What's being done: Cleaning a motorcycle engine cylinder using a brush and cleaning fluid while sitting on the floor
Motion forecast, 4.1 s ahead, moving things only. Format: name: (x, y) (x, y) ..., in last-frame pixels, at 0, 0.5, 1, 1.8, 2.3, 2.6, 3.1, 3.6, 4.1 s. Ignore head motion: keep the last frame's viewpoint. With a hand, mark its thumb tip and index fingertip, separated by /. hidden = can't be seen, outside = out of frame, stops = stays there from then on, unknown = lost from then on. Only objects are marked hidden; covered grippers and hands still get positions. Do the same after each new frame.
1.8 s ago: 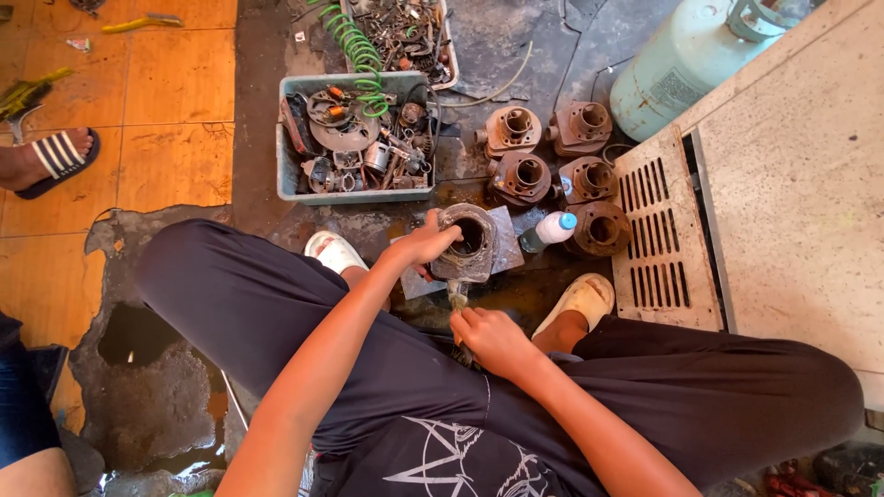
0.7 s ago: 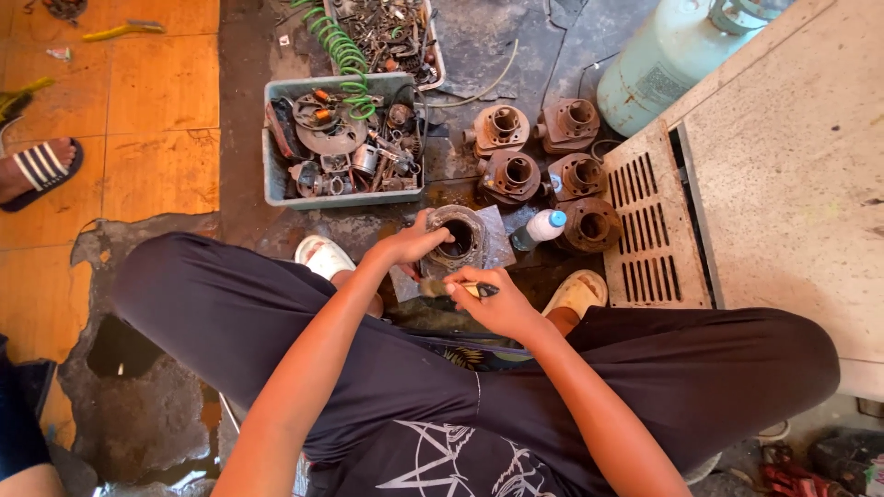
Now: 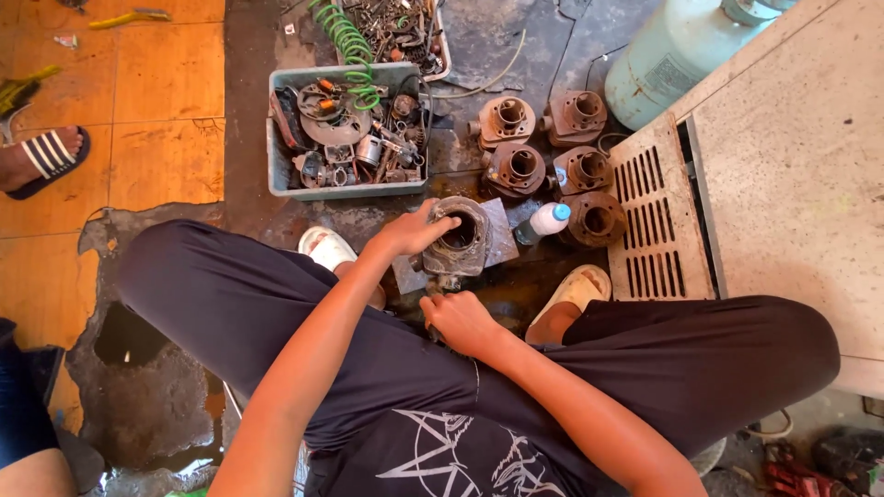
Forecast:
paintbrush with yellow and black handle: (434, 304) (433, 296) (439, 297) (425, 294) (424, 294) (466, 285) (482, 276) (479, 298) (523, 256)
right hand: (432, 318)/(431, 303) (434, 313)/(433, 295) (434, 306)/(437, 299) (422, 311)/(423, 296) (421, 308)/(423, 292) (464, 293)/(471, 293) (484, 286)/(478, 289) (471, 303)/(468, 299) (519, 256)/(513, 253)

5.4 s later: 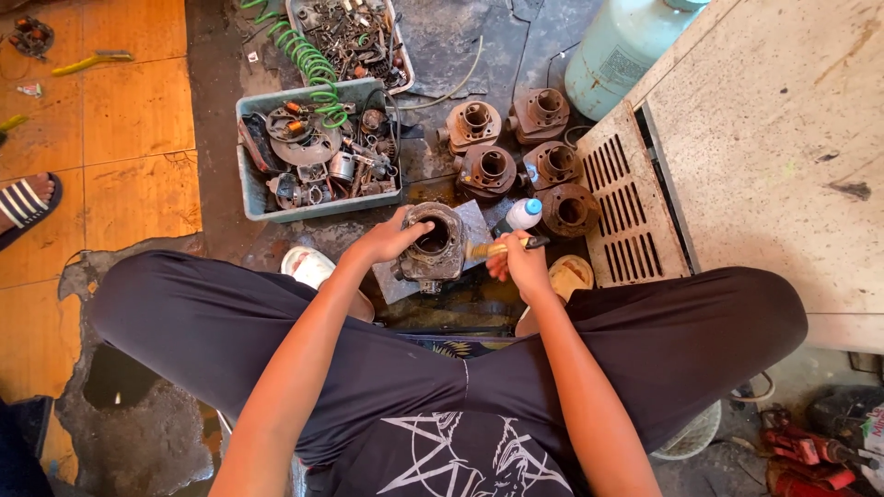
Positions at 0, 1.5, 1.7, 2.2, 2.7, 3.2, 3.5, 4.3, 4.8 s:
paintbrush with yellow and black handle: (504, 246) (504, 232) (504, 229) (500, 234) (504, 229) (504, 239) (506, 236) (511, 219) (504, 228)
right hand: (504, 234)/(496, 242) (504, 219)/(496, 228) (507, 211)/(496, 227) (499, 219)/(491, 237) (503, 214)/(493, 228) (506, 220)/(496, 232) (508, 219)/(502, 228) (503, 208)/(496, 212) (493, 223)/(489, 226)

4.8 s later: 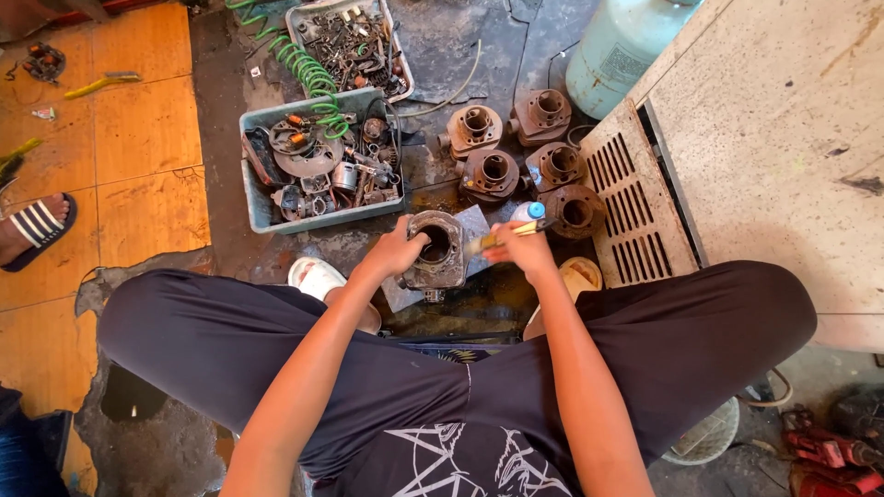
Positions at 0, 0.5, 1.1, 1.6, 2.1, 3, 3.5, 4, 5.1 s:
paintbrush with yellow and black handle: (507, 235) (509, 245) (510, 234) (508, 244) (499, 208) (494, 231) (500, 235) (501, 227) (485, 230)
left hand: (423, 238)/(408, 218) (424, 238)/(409, 220) (425, 238)/(408, 220) (422, 238)/(408, 220) (430, 239)/(411, 219) (429, 240)/(408, 228) (429, 240)/(408, 228) (428, 240)/(406, 227) (446, 250)/(411, 221)
right hand: (495, 229)/(491, 233) (488, 252)/(484, 254) (496, 228)/(495, 233) (493, 245)/(489, 248) (488, 209)/(486, 216) (473, 238)/(471, 243) (482, 235)/(479, 239) (481, 223)/(476, 227) (464, 220)/(464, 221)

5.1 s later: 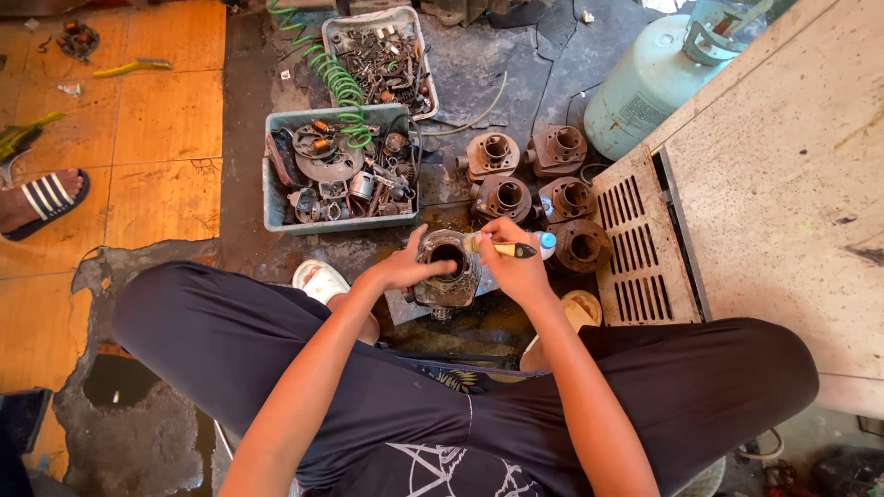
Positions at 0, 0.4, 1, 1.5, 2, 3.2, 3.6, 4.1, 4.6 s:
paintbrush with yellow and black handle: (500, 247) (450, 270) (455, 253) (455, 236) (462, 231) (449, 248) (461, 246) (453, 254) (436, 234)
left hand: (458, 262)/(424, 228) (455, 293)/(440, 229) (455, 296)/(444, 230) (459, 295)/(443, 230) (458, 296)/(443, 230) (452, 291)/(439, 229) (456, 292)/(440, 228) (452, 288)/(439, 226) (452, 293)/(438, 239)
right hand: (481, 235)/(480, 236) (441, 271)/(433, 268) (440, 257)/(441, 255) (451, 235)/(470, 258) (454, 233)/(472, 256) (434, 253)/(440, 259) (452, 235)/(457, 252) (440, 255)/(442, 264) (430, 237)/(436, 250)

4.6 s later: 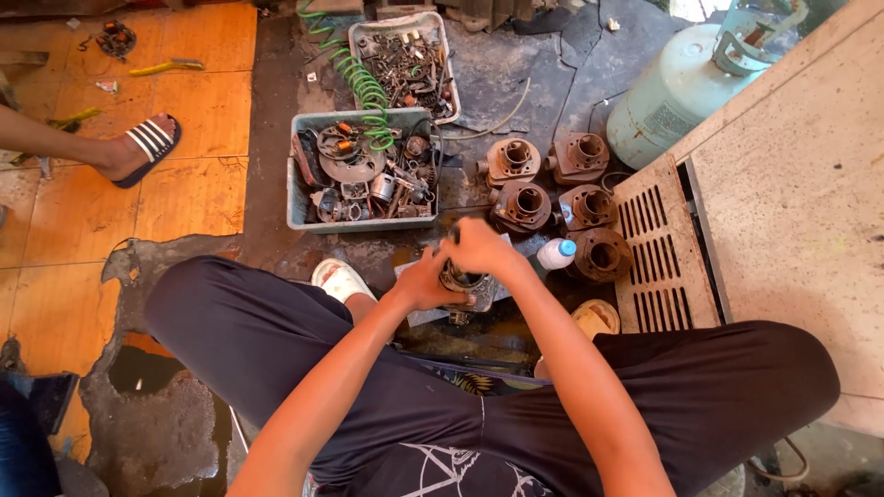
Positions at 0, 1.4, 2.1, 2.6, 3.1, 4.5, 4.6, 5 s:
paintbrush with yellow and black handle: (454, 239) (479, 300) (509, 295) (524, 263) (446, 230) (471, 258) stops
right hand: (448, 242)/(454, 255) (476, 299)/(469, 308) (496, 294)/(496, 300) (521, 248)/(519, 269) (431, 210)/(454, 237) (462, 252)/(463, 266) (460, 251)/(465, 270) (462, 245)/(471, 259)

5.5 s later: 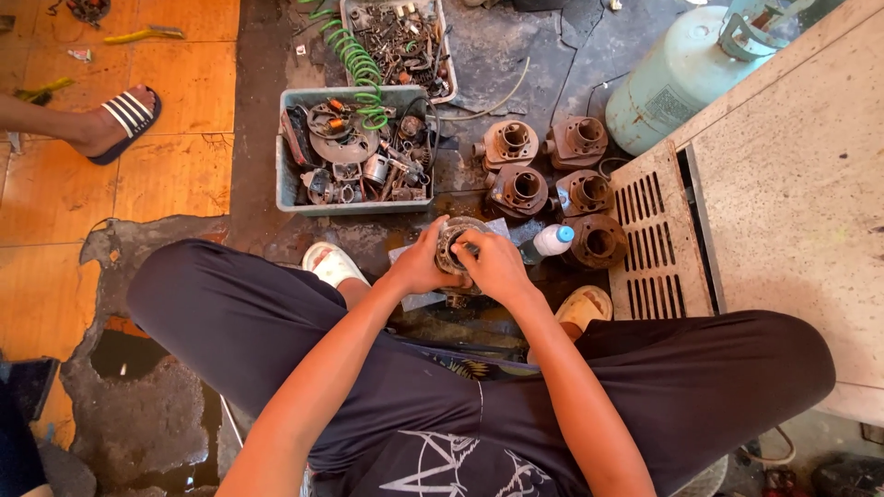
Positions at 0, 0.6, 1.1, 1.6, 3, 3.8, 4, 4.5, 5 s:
paintbrush with yellow and black handle: (467, 250) (482, 240) (476, 247) (489, 238) (465, 256) (491, 246) (490, 257) (486, 279) (499, 282)
right hand: (461, 246)/(459, 248) (485, 228)/(475, 243) (479, 235)/(475, 256) (489, 229)/(483, 242) (456, 249)/(470, 264) (493, 224)/(489, 253) (489, 238)/(494, 263) (480, 279)/(477, 280) (497, 276)/(495, 288)

